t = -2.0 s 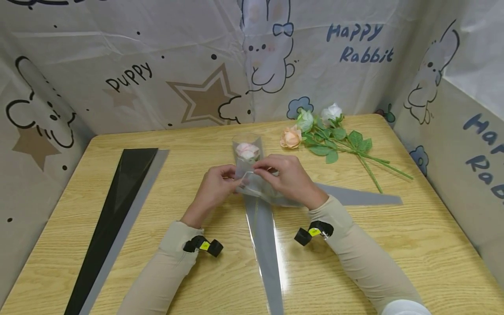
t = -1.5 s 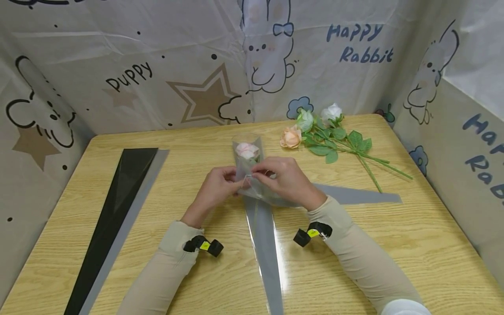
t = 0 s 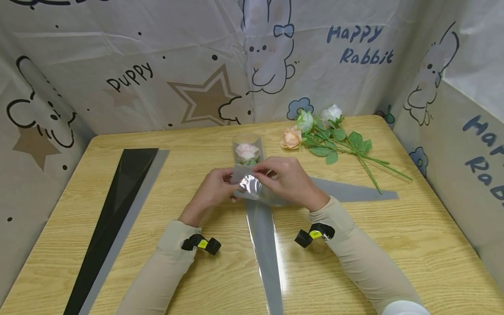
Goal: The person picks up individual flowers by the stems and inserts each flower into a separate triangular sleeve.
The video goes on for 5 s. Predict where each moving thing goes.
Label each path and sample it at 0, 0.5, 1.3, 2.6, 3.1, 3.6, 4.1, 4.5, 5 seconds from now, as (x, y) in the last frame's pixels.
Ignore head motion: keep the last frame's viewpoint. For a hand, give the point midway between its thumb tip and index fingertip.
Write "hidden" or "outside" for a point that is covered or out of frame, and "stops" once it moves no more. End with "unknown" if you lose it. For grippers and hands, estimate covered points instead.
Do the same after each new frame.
left hand: (241, 180) (242, 180) (234, 148) (245, 150) (246, 161) (243, 161) (245, 164) (250, 173) (254, 176)
right hand: (248, 173) (248, 174) (249, 175) (260, 166) (260, 165) (258, 166) (261, 163) (260, 162) (255, 165)

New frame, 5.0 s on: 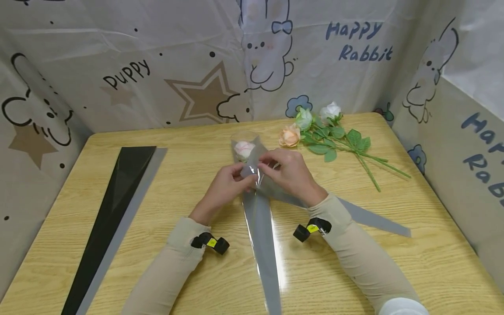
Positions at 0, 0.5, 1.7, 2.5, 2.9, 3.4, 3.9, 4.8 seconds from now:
translucent gray triangular sleeve: (298, 199) (294, 203) (259, 214) (227, 193) (224, 193) (225, 193) (223, 184) (208, 200)
left hand: (252, 174) (243, 169) (232, 155) (222, 154) (232, 160) (229, 158) (228, 157) (244, 163)
right hand: (254, 164) (259, 158) (267, 152) (280, 147) (275, 152) (283, 146) (280, 148) (245, 179)

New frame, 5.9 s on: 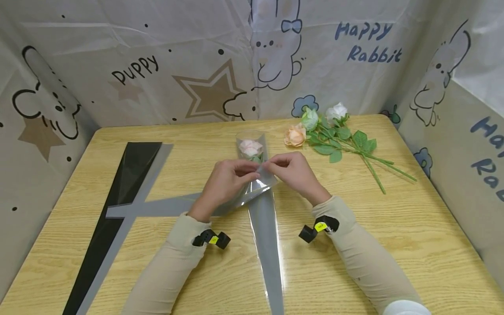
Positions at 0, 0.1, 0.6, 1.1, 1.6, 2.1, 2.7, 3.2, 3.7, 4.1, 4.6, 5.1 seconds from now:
peach rose with leafy stem: (328, 144) (328, 144) (328, 144) (328, 144) (328, 144) (328, 144) (328, 144) (328, 144) (328, 144) (328, 144) (310, 134) (314, 135)
left hand: (255, 171) (255, 171) (254, 170) (254, 169) (251, 165) stops
right hand: (258, 165) (259, 166) (259, 168) (259, 168) (261, 162) (267, 161) (271, 160) (280, 152) (308, 141) (314, 136) (312, 141) (312, 142)

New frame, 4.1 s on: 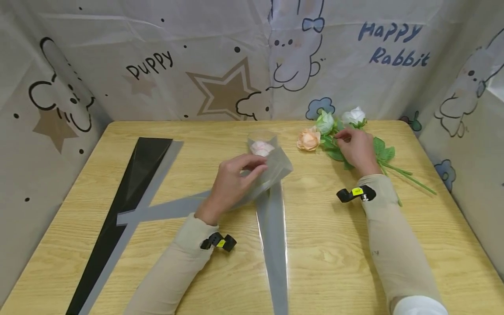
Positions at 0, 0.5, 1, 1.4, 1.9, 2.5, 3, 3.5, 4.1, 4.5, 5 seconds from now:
peach rose with leafy stem: (335, 147) (335, 147) (338, 148) (342, 142) (357, 127) (383, 115) (402, 118) (410, 128) (407, 145) hidden (347, 170)
right hand: (329, 140) (326, 145) (327, 146) (331, 139) (348, 122) (369, 109) (377, 106) (396, 99) (364, 109) (343, 120) (322, 129)

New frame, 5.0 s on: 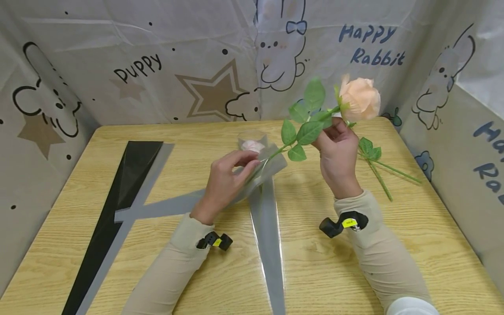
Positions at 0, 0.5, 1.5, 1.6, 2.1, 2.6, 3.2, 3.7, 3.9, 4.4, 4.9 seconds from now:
peach rose with leafy stem: (310, 128) (300, 133) (281, 146) (283, 145) (278, 147) (276, 146) (278, 144) (270, 151) (267, 154) (259, 158) (262, 155)
right hand: (308, 125) (298, 132) (289, 135) (292, 134) (288, 133) (289, 131) (297, 128) (283, 134) (281, 137) (269, 147) (273, 142)

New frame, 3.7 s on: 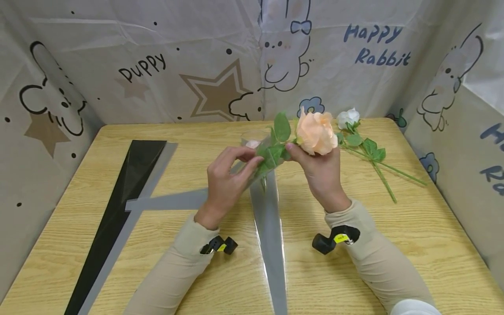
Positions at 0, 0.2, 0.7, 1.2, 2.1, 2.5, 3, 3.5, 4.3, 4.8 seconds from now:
translucent gray triangular sleeve: (203, 198) (204, 199) (204, 200) (202, 202) (198, 199) (199, 200) (200, 199) (197, 200) stops
peach rose with leafy stem: (274, 151) (271, 154) (262, 158) (265, 155) (261, 151) (263, 153) (264, 155) (262, 158) (259, 161) (258, 162)
left hand: (253, 157) (253, 158) (255, 159) (250, 156) (240, 150) (243, 153) (250, 156) (238, 144) stops
right hand: (287, 134) (285, 137) (273, 147) (277, 142) (256, 161) (251, 162) (254, 163) (253, 168) (251, 174) (251, 174)

